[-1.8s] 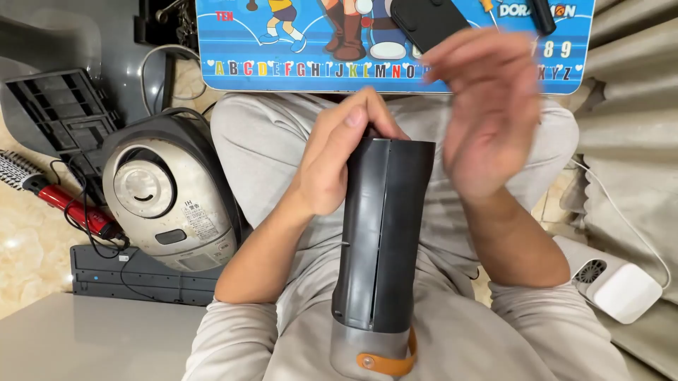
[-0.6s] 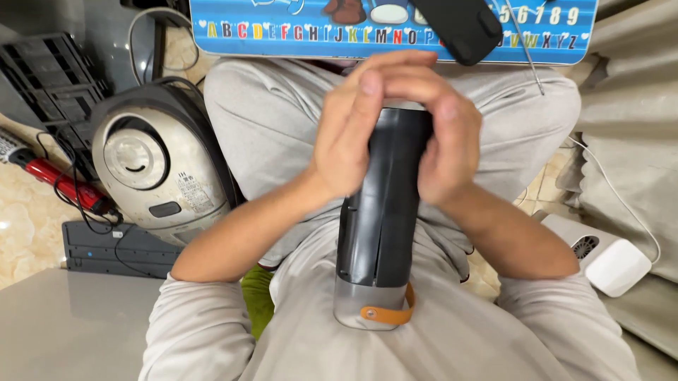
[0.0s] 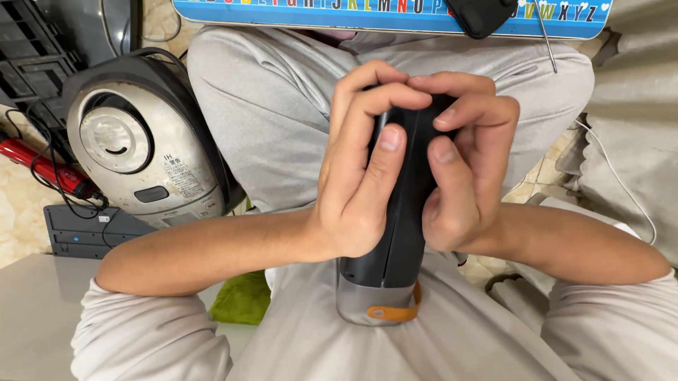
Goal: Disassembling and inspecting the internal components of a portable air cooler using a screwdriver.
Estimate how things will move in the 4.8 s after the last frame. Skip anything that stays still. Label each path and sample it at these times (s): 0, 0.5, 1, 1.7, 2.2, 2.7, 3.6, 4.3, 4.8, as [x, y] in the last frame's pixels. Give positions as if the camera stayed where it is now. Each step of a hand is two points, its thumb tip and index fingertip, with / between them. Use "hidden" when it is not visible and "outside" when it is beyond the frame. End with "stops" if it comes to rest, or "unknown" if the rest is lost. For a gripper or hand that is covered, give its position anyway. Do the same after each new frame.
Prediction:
black portable air cooler with clear tank and orange strap: [394, 210] [462, 167] [458, 150] [390, 160] [399, 157] [401, 156] [422, 155] [412, 156] [410, 153]
left hand: [396, 135]/[422, 98] [446, 284]/[422, 170] [433, 208]/[453, 180] [373, 222]/[335, 80] [398, 184]/[354, 115] [393, 178]/[370, 127] [403, 234]/[395, 202] [397, 237]/[387, 208] [403, 231]/[388, 200]
right hand: [435, 145]/[447, 120] [519, 170]/[549, 163] [434, 238]/[475, 184] [383, 239]/[399, 187] [390, 214]/[400, 214] [390, 206]/[396, 212] [400, 229]/[420, 228] [395, 268]/[425, 253] [399, 260]/[424, 244]

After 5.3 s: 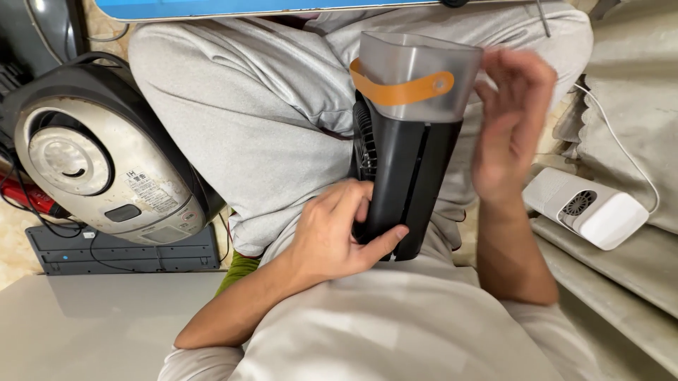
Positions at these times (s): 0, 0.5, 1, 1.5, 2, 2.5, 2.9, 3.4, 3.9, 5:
black portable air cooler with clear tank and orange strap: [408, 143] [395, 152] [392, 156] [395, 158] [401, 152] [400, 141] [398, 142] [403, 143] [409, 143] [392, 151]
left hand: [399, 227]/[374, 201] [352, 102]/[373, 61] [365, 86]/[401, 91] [375, 80]/[403, 96] [420, 107]/[423, 72] [415, 93]/[414, 52] [413, 112]/[409, 51] [408, 119]/[406, 54] [414, 124]/[415, 59] [378, 121]/[399, 103]
right hand: [507, 108]/[506, 53] [495, 87]/[414, 74] [487, 75]/[411, 94] [508, 82]/[431, 99] [522, 67]/[449, 89] [511, 47]/[440, 74] [507, 49]/[438, 76] [425, 160]/[405, 152] [439, 154]/[439, 177] [551, 118]/[517, 134]

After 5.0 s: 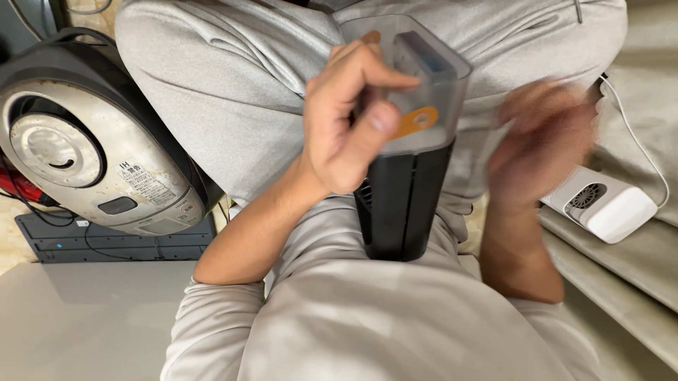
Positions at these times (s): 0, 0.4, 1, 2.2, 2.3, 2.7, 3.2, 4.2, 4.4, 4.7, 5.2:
black portable air cooler with clear tank and orange strap: [406, 146] [434, 157] [413, 116] [374, 98] [373, 102] [348, 97] [340, 98] [313, 112] [342, 115] [389, 115] [357, 141]
left hand: [392, 115]/[413, 92] [420, 92]/[439, 111] [387, 28]/[406, 3] [363, 151]/[329, 83] [367, 154]/[329, 86] [366, 175]/[311, 94] [298, 179]/[282, 98] [249, 142]/[255, 108] [243, 113]/[248, 73] [310, 95]/[305, 69] [298, 55]/[327, 47]
right hand: [573, 107]/[534, 124] [634, 65]/[575, 19] [492, 83]/[441, 27] [446, 118]/[403, 73] [441, 121]/[403, 76] [383, 168]/[366, 104] [397, 133]/[402, 92] [372, 225]/[450, 80] [361, 232]/[436, 98] [395, 184]/[474, 71] [349, 172]/[394, 108]

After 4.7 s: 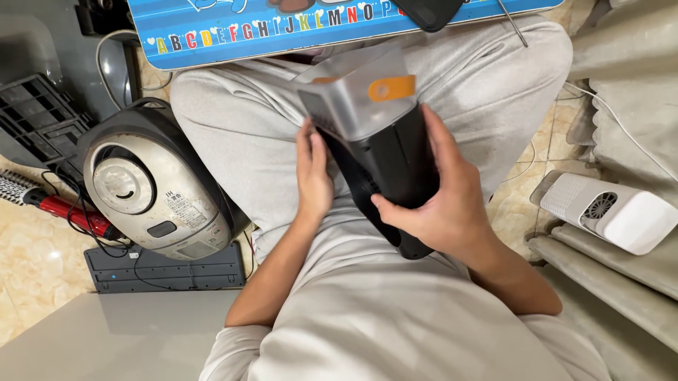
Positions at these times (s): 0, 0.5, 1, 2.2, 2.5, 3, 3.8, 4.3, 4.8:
black portable air cooler with clear tank and orange strap: [376, 148] [344, 167] [349, 157] [355, 157] [359, 159] [361, 159] [365, 153] [365, 152] [356, 146]
left hand: [315, 139]/[313, 120] [290, 108]/[314, 101] [290, 86]/[322, 114] [299, 87]/[330, 111] [303, 88]/[334, 116] [342, 97]/[338, 111] [352, 173]/[323, 111] [397, 169]/[330, 86] [342, 193]/[338, 82]
right hand: [381, 202]/[425, 107] [343, 195]/[374, 141] [434, 67]/[413, 40] [379, 89]/[351, 87] [374, 91]/[357, 94] [364, 111]/[360, 100] [389, 167]/[395, 106] [399, 161]/[403, 101] [392, 148]/[409, 114]

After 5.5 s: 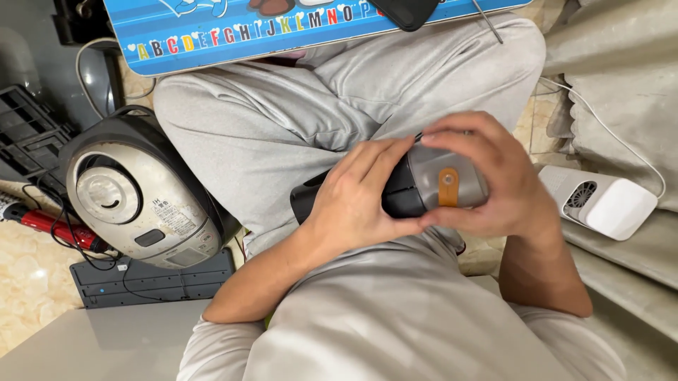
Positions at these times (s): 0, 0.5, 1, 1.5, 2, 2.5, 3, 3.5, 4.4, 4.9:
black portable air cooler with clear tank and orange strap: [397, 188] [405, 178] [356, 168] [358, 155] [354, 158] [353, 160] [356, 160] [341, 150] [349, 158] [355, 159]
left hand: [432, 216]/[412, 137] [432, 216]/[413, 140] [342, 92]/[379, 36] [308, 93]/[328, 112] [301, 90]/[321, 130] [305, 92]/[322, 135] [334, 111]/[336, 104] [355, 165]/[300, 117] [364, 241]/[331, 188] [364, 242]/[330, 184]
right hand: [420, 221]/[426, 143] [433, 190]/[430, 154] [418, 124]/[392, 103] [419, 76]/[390, 58] [402, 96]/[367, 61] [393, 89]/[346, 60] [372, 116]/[360, 92] [345, 194]/[361, 138] [369, 251]/[382, 171] [372, 252]/[385, 170]

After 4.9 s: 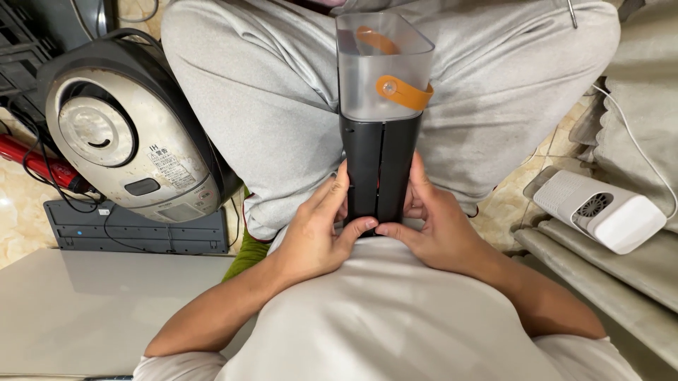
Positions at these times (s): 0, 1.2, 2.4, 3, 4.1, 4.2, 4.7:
black portable air cooler with clear tank and orange strap: [380, 127] [394, 134] [395, 133] [394, 135] [394, 134] [395, 136] [407, 138]
left hand: [375, 220]/[348, 151] [398, 168]/[351, 96] [386, 176]/[355, 114] [383, 177]/[353, 119] [387, 129]/[360, 47] [389, 124]/[364, 49] [403, 127]/[385, 49]
right hand: [381, 232]/[411, 145] [409, 161]/[420, 150] [403, 171]/[426, 177] [394, 176]/[421, 181] [397, 191]/[418, 188] [399, 187]/[415, 183] [457, 111]/[460, 151]

